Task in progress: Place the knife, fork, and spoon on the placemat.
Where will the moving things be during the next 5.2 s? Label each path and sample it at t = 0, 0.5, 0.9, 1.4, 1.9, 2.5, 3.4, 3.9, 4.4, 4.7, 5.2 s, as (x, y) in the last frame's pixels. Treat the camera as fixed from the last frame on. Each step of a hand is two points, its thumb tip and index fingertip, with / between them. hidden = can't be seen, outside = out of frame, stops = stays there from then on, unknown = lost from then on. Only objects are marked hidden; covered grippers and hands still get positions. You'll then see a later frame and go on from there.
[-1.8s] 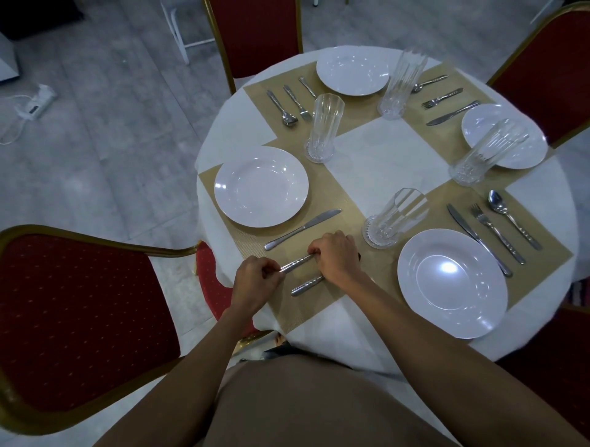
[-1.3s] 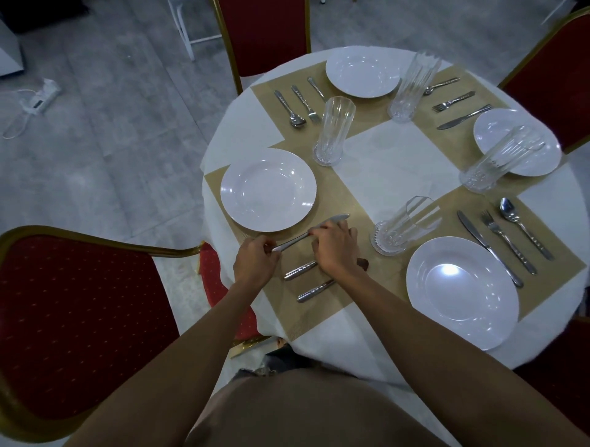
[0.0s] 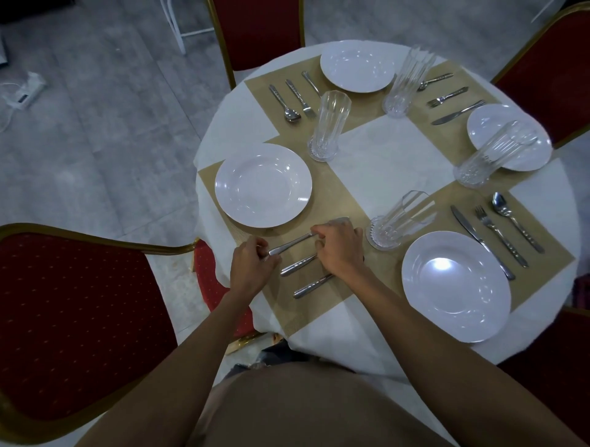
left hand: (278, 255)/(269, 248) (287, 277)/(282, 266) (285, 275)/(282, 267) (285, 275)/(282, 267) (275, 259)/(274, 251) (274, 254)/(271, 251) (282, 274)/(279, 265) (302, 299)/(299, 290) stops
right hand: (320, 237)/(311, 227) (320, 254)/(312, 250) (316, 254)/(308, 251) (313, 254)/(307, 251) (318, 236)/(308, 231) (315, 229)/(309, 231) (330, 244)/(322, 239) (334, 281)/(324, 276) (326, 280)/(319, 275) stops

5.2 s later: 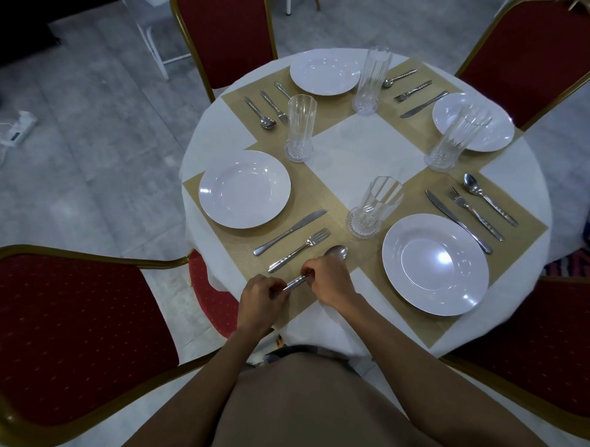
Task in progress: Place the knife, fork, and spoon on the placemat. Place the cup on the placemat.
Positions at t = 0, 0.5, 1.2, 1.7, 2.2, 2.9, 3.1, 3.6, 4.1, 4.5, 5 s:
silver spoon: (306, 276) (319, 268) stops
left hand: (286, 290)/(285, 283) (300, 273)/(296, 264) (369, 233)/(362, 220) (374, 221)/(362, 221) (374, 231)/(364, 215) (370, 230)/(362, 208) (369, 228)/(362, 209) (370, 231)/(362, 206) (362, 228)/(348, 199) (319, 249)/(315, 231) (184, 298)/(190, 274)
right hand: (309, 273)/(302, 267) (319, 265)/(313, 258) (369, 230)/(392, 204) (373, 216)/(388, 202) (372, 214)/(387, 201) (371, 223)/(391, 206) (372, 219)/(388, 205) (375, 219)/(389, 205) (385, 228)/(399, 220) (330, 257)/(335, 252) (220, 285)/(225, 276)

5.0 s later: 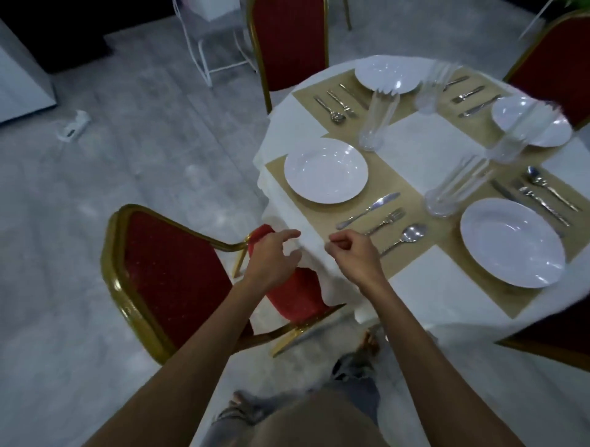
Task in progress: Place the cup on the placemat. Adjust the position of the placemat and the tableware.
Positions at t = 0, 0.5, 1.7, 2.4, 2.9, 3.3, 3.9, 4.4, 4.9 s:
left hand: (300, 252)/(300, 232) (189, 276)/(199, 249) (198, 148)/(224, 140) (268, 122)/(284, 126) (303, 139)/(304, 143) (312, 140)/(311, 142) (311, 140)/(313, 144) (309, 121)/(318, 124) (312, 85)/(318, 88)
right hand: (328, 243)/(330, 237) (217, 267)/(226, 256) (227, 170)/(242, 173) (277, 165)/(278, 178) (293, 182)/(291, 185) (294, 182)/(290, 185) (295, 181)/(290, 181) (304, 156)/(307, 164) (325, 106)/(334, 113)

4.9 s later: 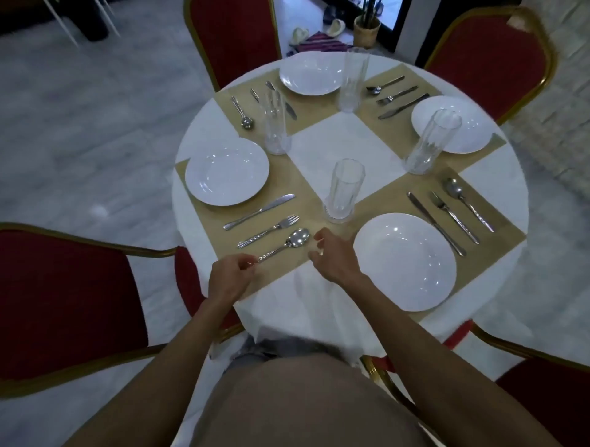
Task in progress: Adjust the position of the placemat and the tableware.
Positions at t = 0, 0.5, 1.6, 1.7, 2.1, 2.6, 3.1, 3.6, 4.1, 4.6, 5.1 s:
silver spoon: (284, 245) (275, 248) (278, 247) (263, 254) stops
silver fork: (269, 231) (269, 231) (269, 231) (267, 230) (266, 228) (260, 227) (255, 226) (224, 221) stops
silver table knife: (259, 211) (259, 211) (259, 211) (259, 211) (259, 211) (259, 211) (259, 211) (254, 209) (247, 207) (223, 201) (223, 201)
left hand: (253, 267)/(255, 259) (244, 268)/(243, 260) (245, 261)/(242, 252) (240, 253)/(239, 241) (250, 256)/(244, 232) (250, 259)/(242, 236) (250, 259)/(242, 237) (232, 242)/(226, 223) (230, 244)/(225, 224) (213, 223)/(208, 207) (205, 197)/(191, 182)
right hand: (310, 252)/(316, 240) (302, 232)/(312, 224) (298, 233)/(304, 221) (286, 232)/(292, 216) (266, 240)/(276, 220) (266, 239)/(275, 222) (268, 238)/(275, 221) (247, 223)/(257, 206) (248, 229)/(257, 209) (248, 207)/(257, 189) (239, 198)/(253, 181)

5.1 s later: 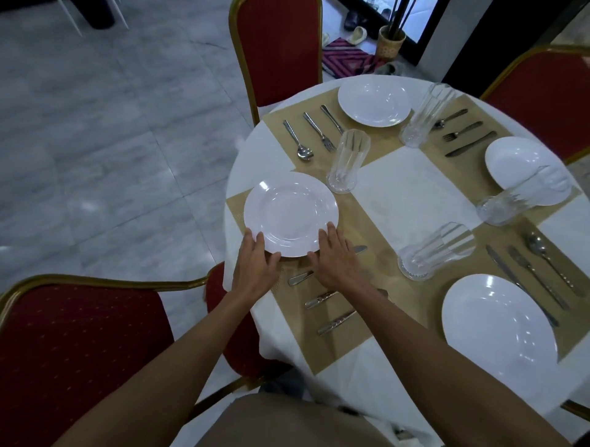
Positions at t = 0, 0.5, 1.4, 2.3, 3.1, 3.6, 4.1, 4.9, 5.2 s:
silver table knife: (309, 273) (309, 273) (327, 265) stops
left hand: (276, 250)/(257, 229) (273, 268)/(265, 256) (299, 306)/(300, 278) (302, 307)/(298, 278) (308, 315)/(309, 286) (328, 336)/(327, 308) (294, 368)/(291, 336) outside/(1, 298) outside
right hand: (311, 251)/(324, 229) (327, 255)/(334, 236) (328, 283)/(332, 257) (324, 280)/(331, 257) (374, 297)/(380, 279) (372, 319)/(374, 295) (341, 374)/(343, 340) (78, 322)/(98, 304) (63, 302)/(83, 281)

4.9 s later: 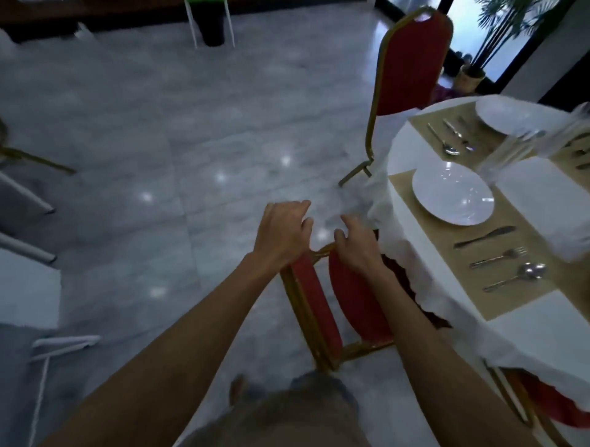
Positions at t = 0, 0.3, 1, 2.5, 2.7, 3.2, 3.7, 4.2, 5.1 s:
left hand: (310, 216)/(307, 200) (281, 185)/(283, 191) (303, 113)/(314, 109) (419, 117)/(432, 117) (421, 121)/(435, 119) (421, 124)/(436, 120) (420, 125)/(435, 121) (419, 127)/(434, 120) (434, 120)/(448, 118)
right hand: (339, 232)/(342, 225) (330, 215)/(333, 206) (327, 125)/(338, 126) (429, 130)/(451, 134) (433, 135)/(452, 141) (427, 140)/(452, 141) (428, 141)/(452, 142) (431, 137)/(452, 139) (450, 130)/(466, 138)

